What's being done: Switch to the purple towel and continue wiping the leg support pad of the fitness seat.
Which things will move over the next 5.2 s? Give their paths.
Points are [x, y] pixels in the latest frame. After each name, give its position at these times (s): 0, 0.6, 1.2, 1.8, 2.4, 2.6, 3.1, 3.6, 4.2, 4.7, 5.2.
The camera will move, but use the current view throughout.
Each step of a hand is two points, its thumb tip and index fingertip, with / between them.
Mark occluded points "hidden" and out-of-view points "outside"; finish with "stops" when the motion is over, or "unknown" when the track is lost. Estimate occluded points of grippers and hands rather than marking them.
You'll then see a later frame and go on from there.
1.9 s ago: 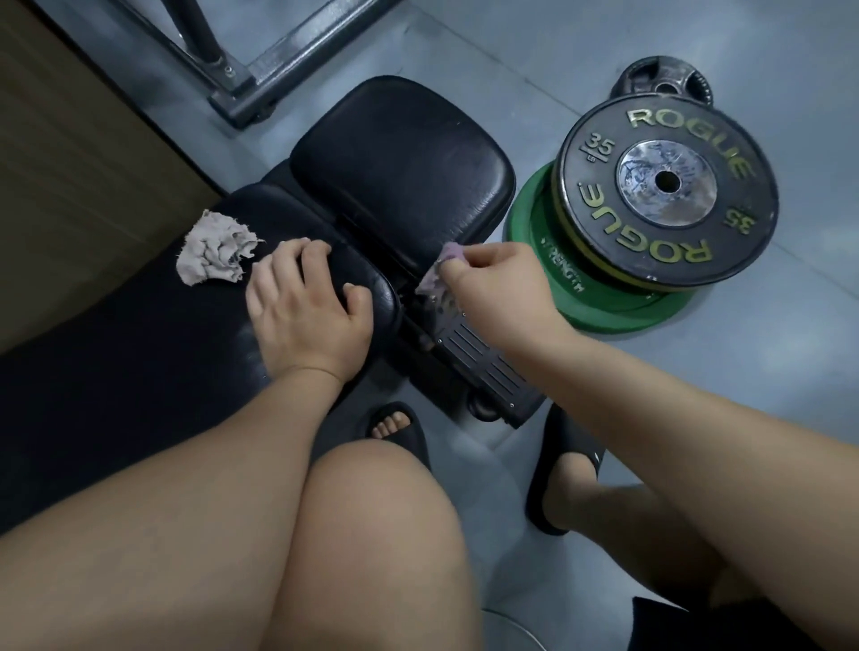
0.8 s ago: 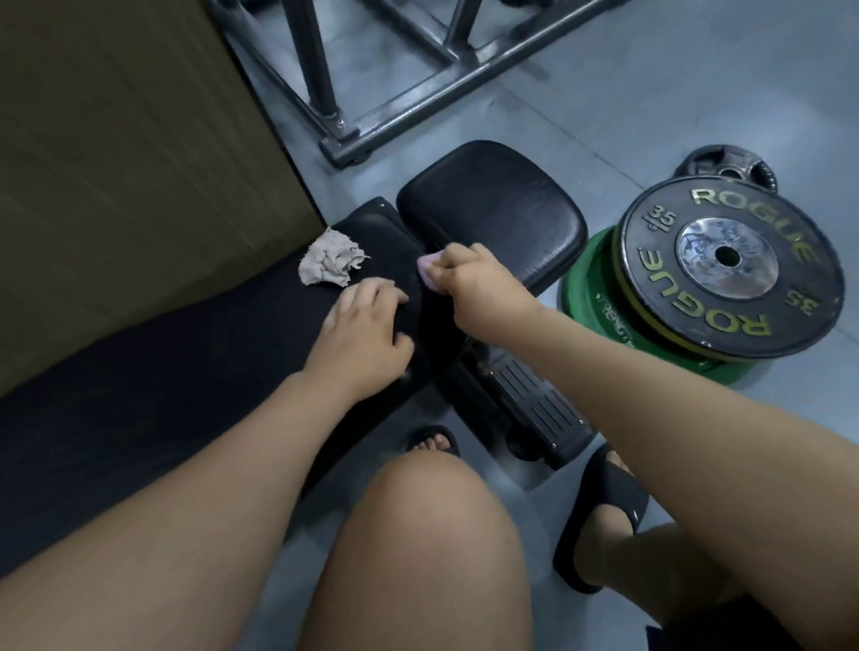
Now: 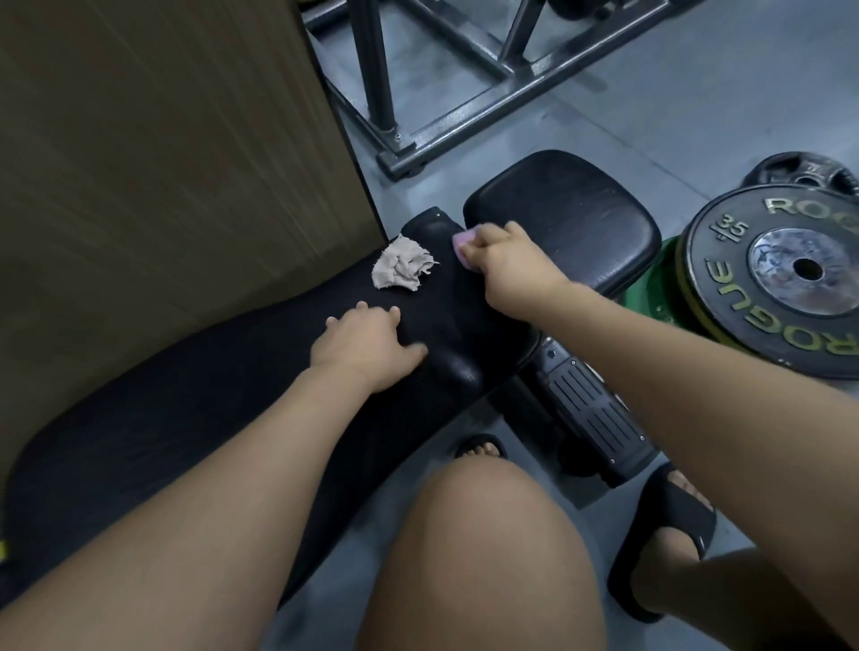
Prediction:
small purple towel: [463, 246] [460, 257] [434, 349] [466, 262] [403, 287] [407, 255] [357, 301] [379, 239] [479, 290] [421, 343] [279, 442]
crumpled grey-white cloth: [403, 264] [390, 274] [315, 355] [319, 362] hidden hidden hidden hidden hidden [207, 454] outside
left hand: [421, 345]/[391, 322] [387, 276]/[388, 269] [337, 334]/[329, 358] [324, 353]/[327, 346] [340, 379]/[300, 348] [339, 378]/[300, 340] [341, 379]/[300, 340] [341, 377]/[299, 339] [338, 376]/[298, 347] [192, 475]/[200, 436] outside
right hand: [499, 268]/[475, 263] [481, 274]/[456, 254] [469, 359]/[431, 353] [491, 290]/[458, 270] [443, 301]/[403, 290] [436, 285]/[405, 265] [389, 310]/[358, 305] [410, 258]/[380, 244] [510, 325]/[475, 295] [430, 350]/[430, 355] [316, 455]/[288, 458]

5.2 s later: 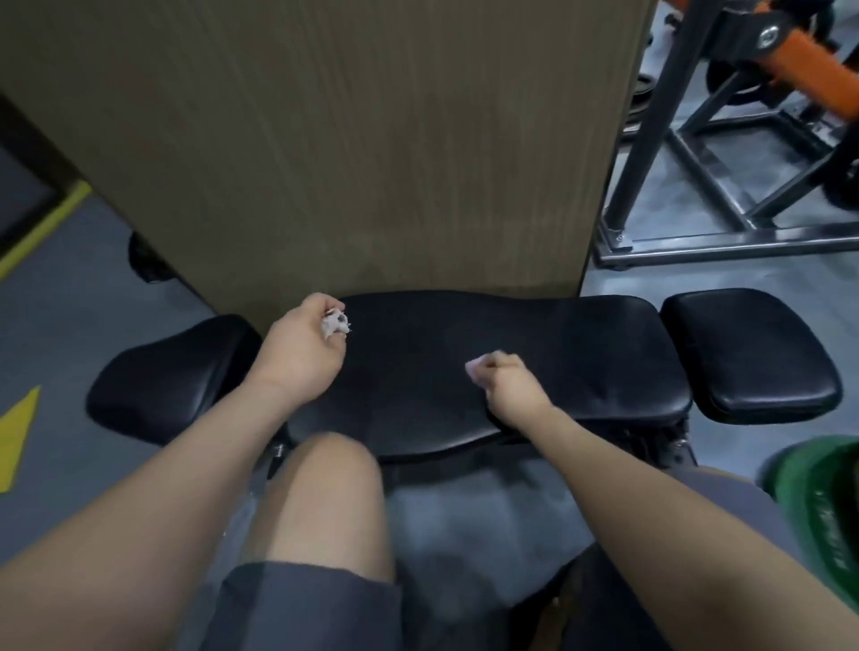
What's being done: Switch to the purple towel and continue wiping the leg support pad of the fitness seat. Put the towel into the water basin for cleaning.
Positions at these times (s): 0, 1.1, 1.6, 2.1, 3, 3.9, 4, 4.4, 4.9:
small purple towel: [476, 368] [7, 527] outside outside outside outside stops
crumpled grey-white cloth: [334, 322] outside outside outside hidden outside outside outside outside
left hand: [335, 327]/[343, 308] outside outside outside outside outside outside outside outside
right hand: [493, 388]/[475, 381] outside outside outside outside outside outside outside [5, 628]/outside

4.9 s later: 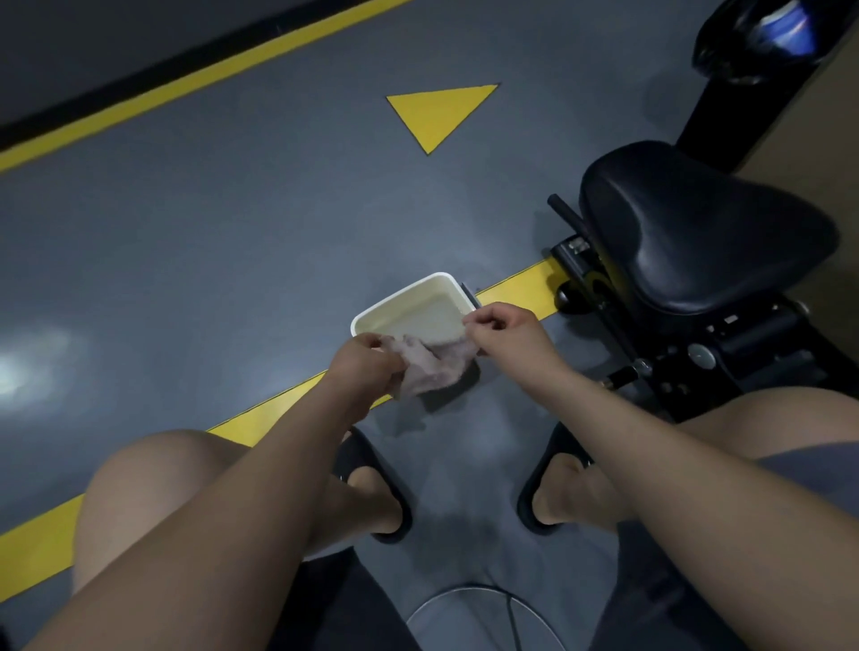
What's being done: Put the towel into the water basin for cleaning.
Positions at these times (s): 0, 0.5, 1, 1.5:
crumpled grey-white cloth: [431, 364] [454, 363] [466, 336] [465, 339]
left hand: [403, 365]/[401, 351] [415, 330]/[424, 332] [444, 315]/[457, 293] [432, 315]/[442, 302]
right hand: [472, 330]/[464, 327] [488, 368]/[476, 359] [483, 365]/[487, 352] [500, 358]/[497, 356]

